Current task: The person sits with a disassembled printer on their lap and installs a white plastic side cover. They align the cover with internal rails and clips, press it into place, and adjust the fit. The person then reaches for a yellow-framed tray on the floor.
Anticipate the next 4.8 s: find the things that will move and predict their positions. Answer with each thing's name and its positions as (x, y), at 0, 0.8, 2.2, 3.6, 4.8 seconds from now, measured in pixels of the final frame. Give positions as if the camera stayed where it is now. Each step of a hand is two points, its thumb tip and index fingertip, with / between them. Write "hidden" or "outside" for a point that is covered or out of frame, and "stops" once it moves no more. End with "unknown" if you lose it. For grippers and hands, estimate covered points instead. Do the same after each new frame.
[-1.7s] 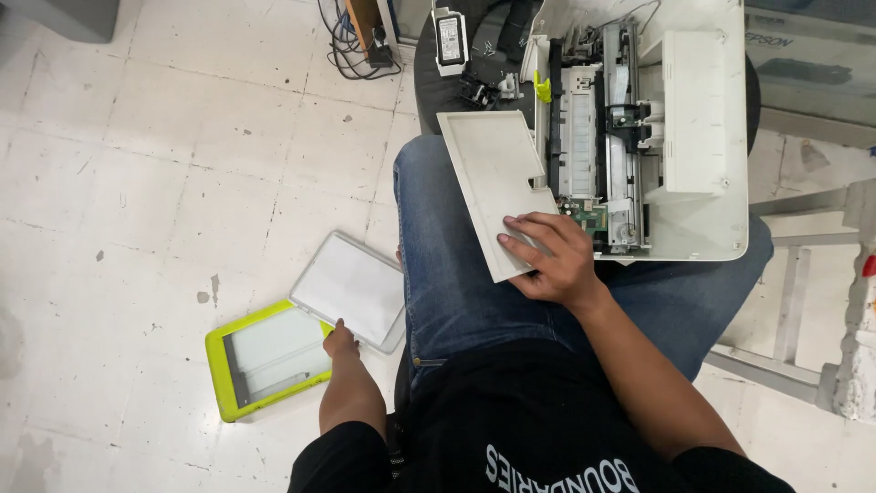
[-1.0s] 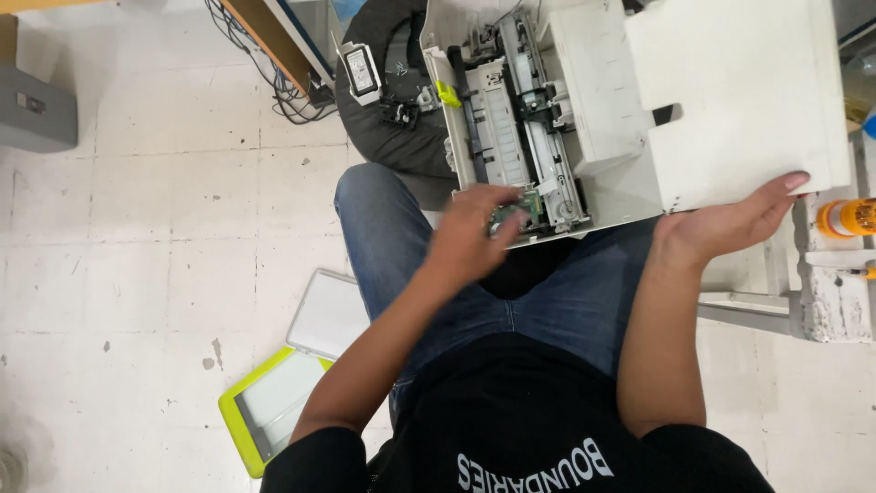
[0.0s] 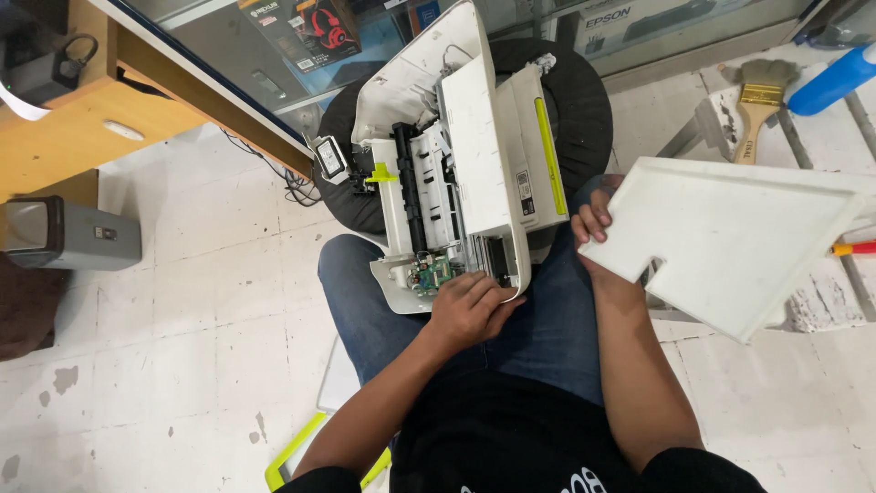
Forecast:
white notched plastic cover panel: (725, 240) (703, 236) (666, 271) (724, 254) (720, 245)
disassembled white printer: (452, 171) (453, 165) (456, 166) (479, 175) (496, 176)
left hand: (520, 296)/(515, 293) (493, 302)/(480, 305) (485, 304)/(471, 307) (570, 289)/(564, 283) (517, 197)/(510, 146)
right hand: (649, 201)/(625, 191) (632, 191)/(599, 165) (602, 194)/(552, 171) (642, 211)/(604, 179) (643, 197)/(594, 180)

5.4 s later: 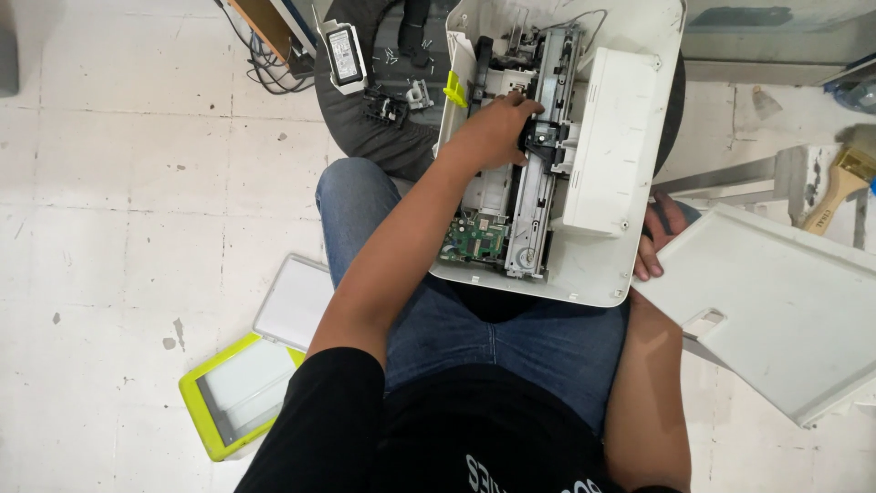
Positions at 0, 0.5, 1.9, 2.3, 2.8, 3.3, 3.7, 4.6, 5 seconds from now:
left hand: (521, 166)/(539, 108) (522, 154)/(531, 106) (512, 138)/(527, 94) (514, 136)/(525, 94) (514, 127)/(526, 91) (520, 128)/(523, 88) (523, 125)/(525, 89) (510, 268)/(511, 258) (510, 264)/(504, 256)
right hand: (700, 218)/(651, 185) (697, 215)/(650, 184) (697, 217)/(656, 188) (694, 215)/(656, 187) (695, 221)/(660, 192) (697, 223)/(664, 195) (699, 219)/(667, 192) stops

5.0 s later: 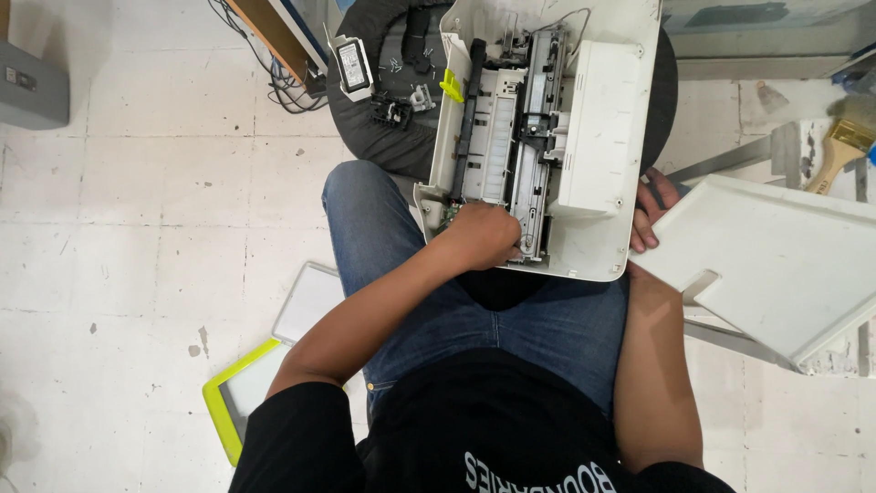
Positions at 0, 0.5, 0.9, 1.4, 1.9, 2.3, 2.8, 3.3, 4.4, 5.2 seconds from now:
white notched plastic cover panel: (764, 264) (759, 261) (758, 260) (757, 261) (757, 252) (740, 168) (702, 134) (691, 137) (675, 133) (671, 131)
left hand: (515, 251)/(510, 244) (520, 250)/(512, 244) (518, 253)/(511, 245) (518, 252)/(512, 244) (457, 161)/(453, 149) (438, 189)/(436, 166) (491, 107)/(493, 94) (472, 100)/(472, 99) (504, 107)/(520, 135) (476, 116)/(474, 105)
right hand: (695, 200)/(669, 177) (694, 196)/(669, 174) (694, 196)/(670, 175) (694, 198)/(672, 179) (694, 197)/(673, 179) (736, 203)/(700, 201) (733, 209)/(719, 200) (734, 205)/(715, 205) (724, 195)/(708, 192) (722, 193)/(713, 184)

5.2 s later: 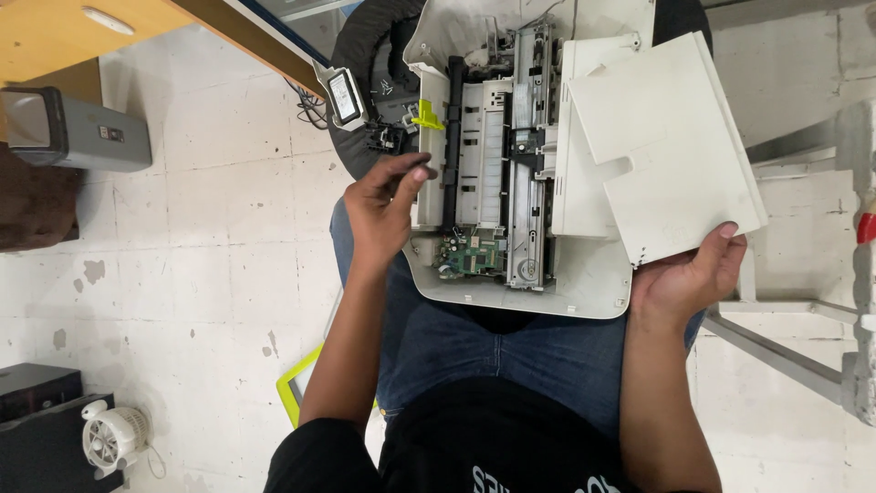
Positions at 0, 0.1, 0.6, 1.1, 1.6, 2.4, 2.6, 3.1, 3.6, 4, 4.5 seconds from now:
white notched plastic cover panel: (665, 151) (667, 151) (668, 153) (658, 150) (654, 150) (650, 146) (646, 146) (648, 151) stops
left hand: (424, 172)/(424, 159) (457, 175)/(460, 162) (510, 170)/(494, 172) (502, 161)/(497, 168) (506, 168)/(503, 171) (503, 167)/(498, 173) (499, 165)/(495, 167) (460, 162)/(462, 149) (383, 122)/(383, 111) (363, 139)/(361, 132) (373, 147)/(368, 137)
right hand: (729, 225)/(723, 209) (729, 226)/(716, 223) (734, 228)/(713, 232) (724, 226)/(715, 215) (717, 224)/(709, 212) (712, 221)/(696, 226) (711, 223)/(693, 226) (707, 226)/(698, 218) (696, 227)/(692, 210) (698, 229)/(696, 212) (695, 228)/(701, 203)

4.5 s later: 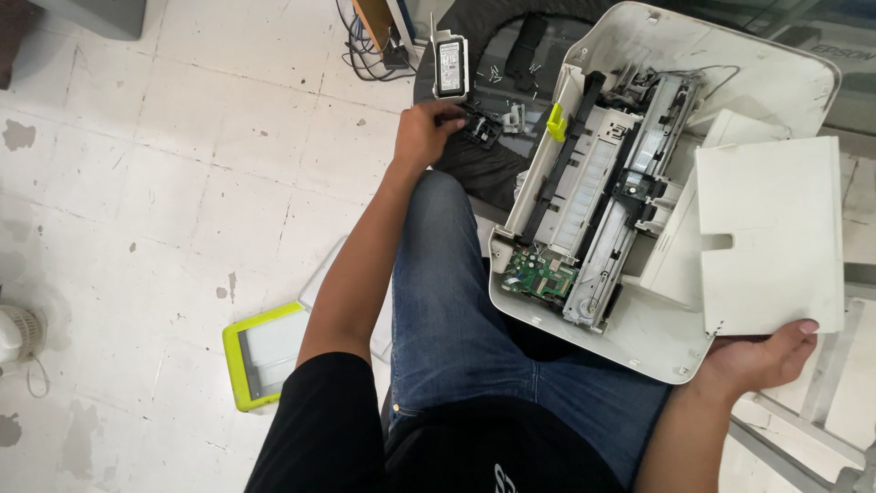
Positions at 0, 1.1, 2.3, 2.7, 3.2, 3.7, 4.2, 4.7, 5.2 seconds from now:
white notched plastic cover panel: (769, 236) (772, 238) (719, 213) (618, 198) (613, 162) (660, 181) (629, 219) (627, 232) (648, 228)
disassembled white printer: (654, 194) (654, 194) (643, 200) (649, 194) (647, 190) (646, 196) (643, 206) stops
left hand: (464, 123)/(462, 111) (460, 115)/(458, 98) (518, 180)/(513, 155) (536, 143)/(532, 118) (509, 167)/(520, 173) (490, 214)/(519, 220) (516, 295)/(520, 282) (515, 305)/(510, 281) (515, 302)/(513, 280)
right hand: (812, 325)/(806, 300) (816, 327)/(804, 304) (699, 306)/(773, 285) (638, 282)/(681, 253) (623, 250)/(670, 219) (656, 276)/(718, 252) (627, 316)/(690, 299) (598, 320)/(668, 310) (621, 322)/(693, 307)

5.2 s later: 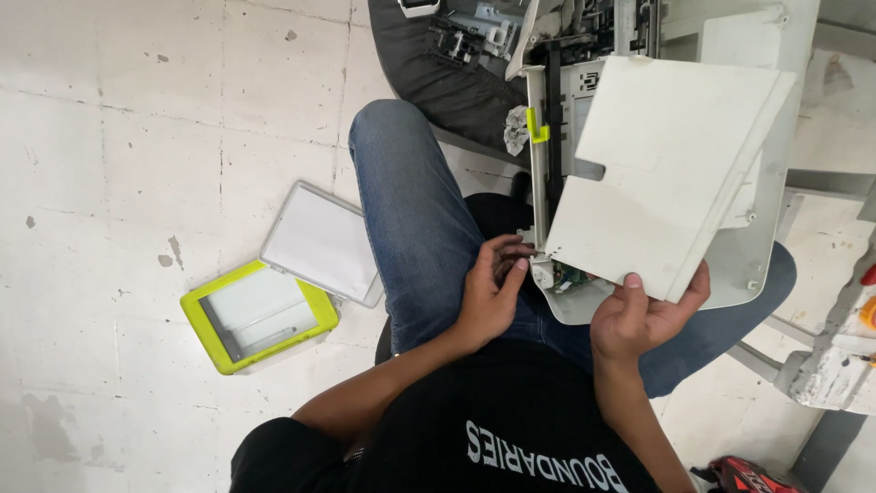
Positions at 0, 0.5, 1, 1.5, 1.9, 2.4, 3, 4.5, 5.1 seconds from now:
white notched plastic cover panel: (665, 175) (647, 176) (627, 172) (608, 175) (586, 177) (593, 174) (605, 167) (589, 171) (585, 182)
left hand: (523, 261)/(518, 237) (524, 260)/(514, 233) (514, 198)/(500, 175) (519, 115)/(522, 95) (515, 126)/(517, 113) (524, 108)/(526, 93) (529, 109)/(538, 91) (527, 107)/(535, 71) (529, 108)/(537, 74)
right hand: (635, 274)/(710, 257) (620, 275)/(691, 258) (615, 268)/(682, 246) (603, 277)/(666, 251) (582, 274)/(631, 249) (589, 273)/(639, 244) (610, 269)/(655, 243) (547, 267)/(560, 238) (539, 265)/(561, 244)

